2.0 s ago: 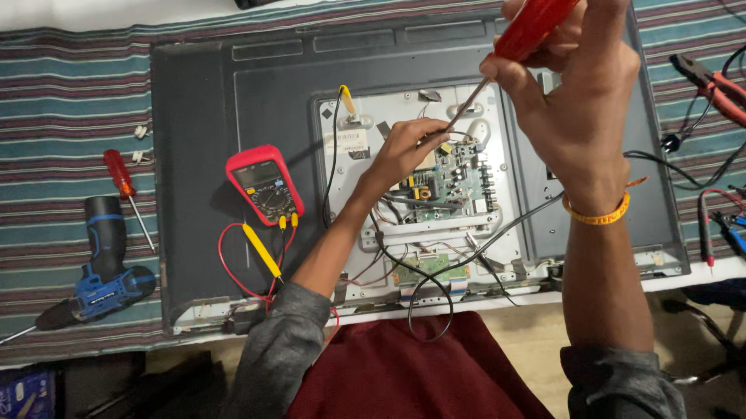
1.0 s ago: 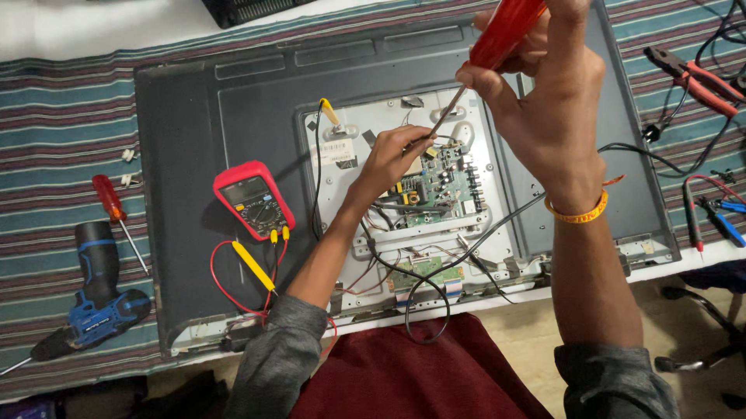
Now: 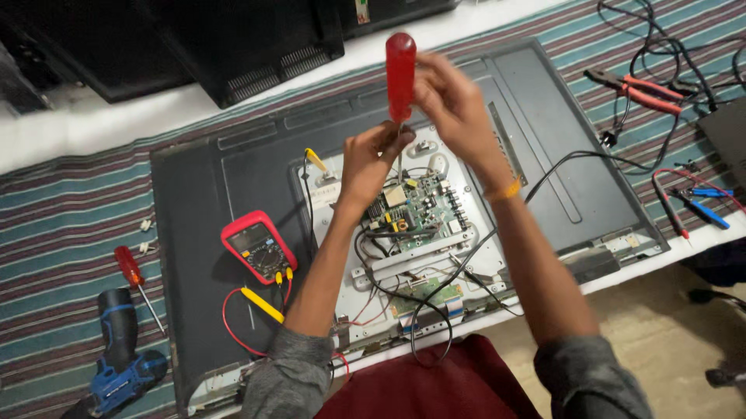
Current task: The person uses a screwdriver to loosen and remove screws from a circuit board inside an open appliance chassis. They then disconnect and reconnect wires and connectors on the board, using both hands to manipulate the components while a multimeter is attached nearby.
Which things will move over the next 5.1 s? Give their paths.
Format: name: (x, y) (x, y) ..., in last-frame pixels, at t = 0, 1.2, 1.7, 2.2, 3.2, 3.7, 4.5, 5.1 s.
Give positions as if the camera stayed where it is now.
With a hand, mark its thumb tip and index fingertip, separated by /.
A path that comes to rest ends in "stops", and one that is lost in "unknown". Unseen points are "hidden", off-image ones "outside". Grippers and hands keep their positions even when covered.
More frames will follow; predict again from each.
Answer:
large red-handled screwdriver: (400, 116) (366, 110) (393, 108) (383, 112) (356, 105) (360, 103) (384, 103) (369, 100)
left hand: (412, 137)/(410, 130) (392, 119)/(382, 136) (412, 136)/(399, 144) (407, 136)/(404, 154) (388, 133)/(388, 152) (392, 137)/(390, 149) (398, 153)/(399, 154) (388, 150)/(394, 148)
right hand: (409, 92)/(401, 53) outside (519, 244)/(616, 217) (514, 222)/(641, 176) (697, 257)/outside outside (501, 263)/(539, 198) (420, 196)/(428, 163)

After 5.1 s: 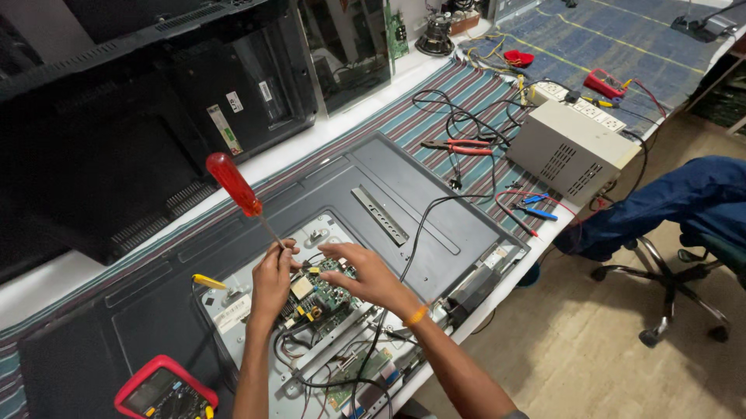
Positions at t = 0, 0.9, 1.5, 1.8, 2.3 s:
large red-handled screwdriver: (256, 213) (304, 197) (296, 209) (291, 202) (313, 189)
left hand: (288, 249)/(294, 245) (305, 252)/(300, 243) (305, 251)/(303, 242) (307, 250)/(304, 243) (300, 253)/(291, 243)
right hand: (322, 280)/(321, 248) (296, 235)/(291, 226) (291, 239)/(292, 233) (293, 235)/(282, 220) (311, 221)/(302, 207)

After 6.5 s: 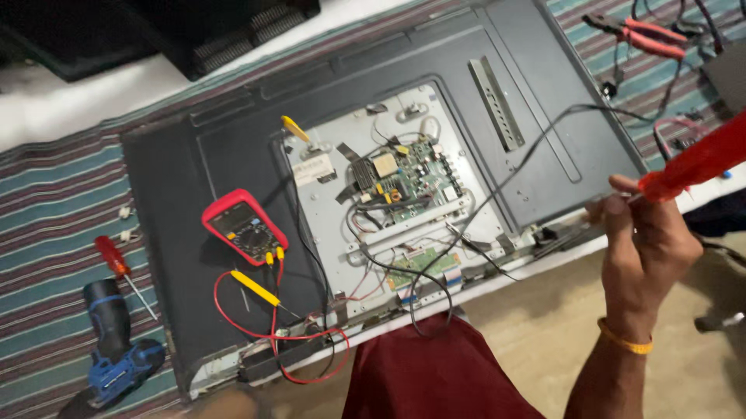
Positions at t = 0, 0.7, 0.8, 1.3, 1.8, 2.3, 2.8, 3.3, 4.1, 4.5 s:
large red-handled screwdriver: (648, 191) (495, 166) (489, 159) (476, 157) (468, 160) (460, 159) stops
left hand: (197, 412)/(196, 350) (392, 258)/(398, 265) (393, 254)/(401, 261) (418, 269)/(423, 277) (385, 246)/(384, 241) (353, 207)/(348, 204) (355, 192)/(353, 198) (364, 195)/(359, 201) (362, 197)/(357, 201) (343, 201)/(337, 206)
right hand: (615, 197)/(615, 182) (498, 170)/(504, 169) (493, 162)/(501, 157) (485, 171)/(486, 155) (484, 182)/(484, 174) (451, 206)/(450, 195) (426, 224)/(428, 207) (424, 228)/(428, 213) stops

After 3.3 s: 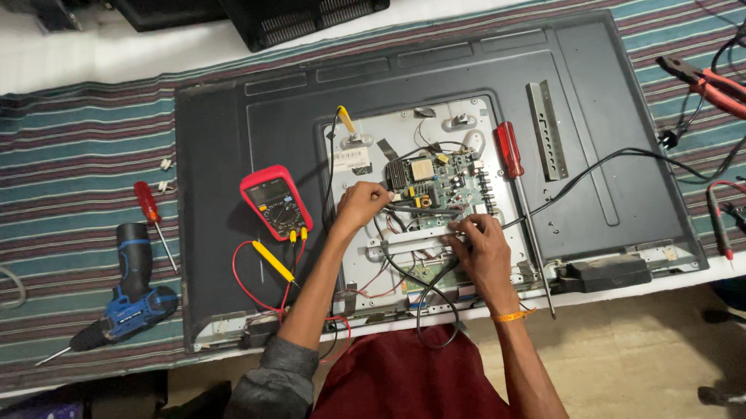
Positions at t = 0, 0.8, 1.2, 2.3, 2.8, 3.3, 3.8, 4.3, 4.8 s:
left hand: (392, 194)/(385, 199) (390, 196)/(384, 199) (371, 195)/(364, 199) (448, 225)/(439, 214) (448, 191)/(429, 169) (446, 189)/(426, 178) stops
right hand: (447, 239)/(453, 225) (445, 236)/(454, 231) (445, 235)/(454, 230) (451, 245)/(454, 227) (455, 245)/(456, 230) (489, 157)/(488, 152) (460, 144)/(459, 136) (471, 157)/(460, 145) (468, 155)/(459, 146)

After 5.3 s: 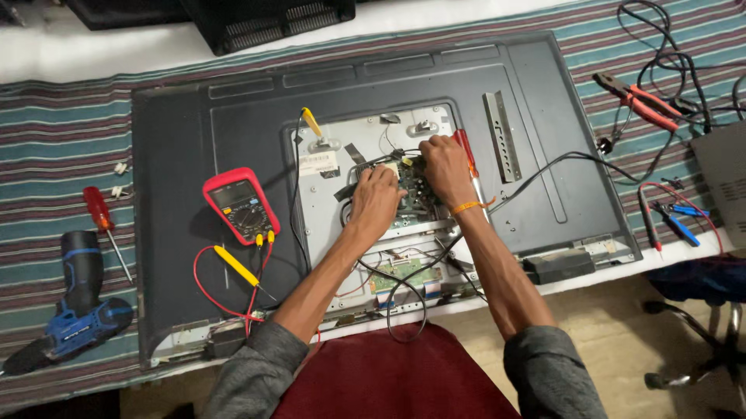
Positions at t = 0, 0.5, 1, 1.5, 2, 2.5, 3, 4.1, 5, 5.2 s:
black sleeved cable bundle: hidden hidden hidden hidden hidden hidden hidden (409, 212) (390, 212) (390, 212)
left hand: (406, 194)/(395, 186) (406, 195)/(396, 185) (398, 195)/(393, 191) (408, 192)/(398, 187) (408, 191)/(398, 189) (405, 189)/(396, 185) (406, 191)/(396, 188) (395, 188)/(391, 178) (385, 239)/(375, 226) (386, 238)/(375, 230)
right hand: (428, 157)/(425, 152) (430, 154)/(426, 148) (423, 123)/(419, 120) (430, 146)/(428, 142) (420, 155)/(416, 152) (423, 152)/(418, 147) (418, 160)/(414, 152) (474, 167)/(470, 158) (414, 221)/(413, 209) (410, 225)/(408, 216)

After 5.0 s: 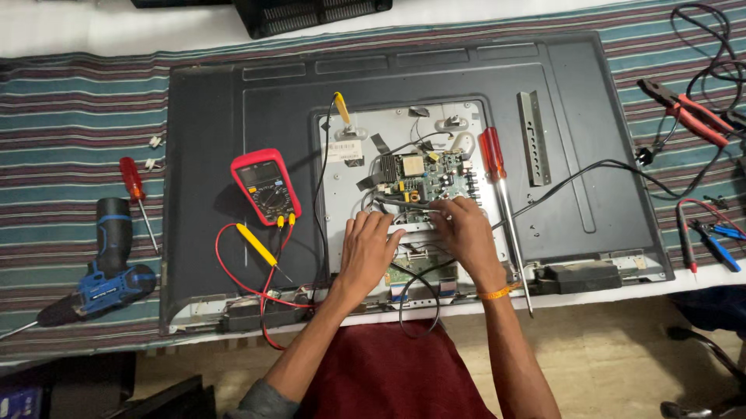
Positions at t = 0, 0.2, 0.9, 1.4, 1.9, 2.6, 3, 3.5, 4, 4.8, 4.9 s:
left hand: (403, 233)/(394, 219) (404, 232)/(394, 223) (402, 212)/(395, 215) (405, 219)/(399, 219) (387, 196)/(387, 189) (362, 244)/(359, 236) (380, 247)/(376, 243) (413, 216)/(409, 212) (413, 215)/(413, 209) (417, 224)/(411, 220) (419, 223)/(413, 221)
right hand: (434, 217)/(434, 206) (429, 221)/(429, 212) (438, 225)/(435, 217) (432, 223)/(432, 217) (408, 224)/(405, 214) (406, 215)/(408, 213) (413, 215)/(410, 209) (444, 208)/(444, 199) (423, 217)/(426, 198) (427, 224)/(424, 201) (427, 224)/(424, 201)

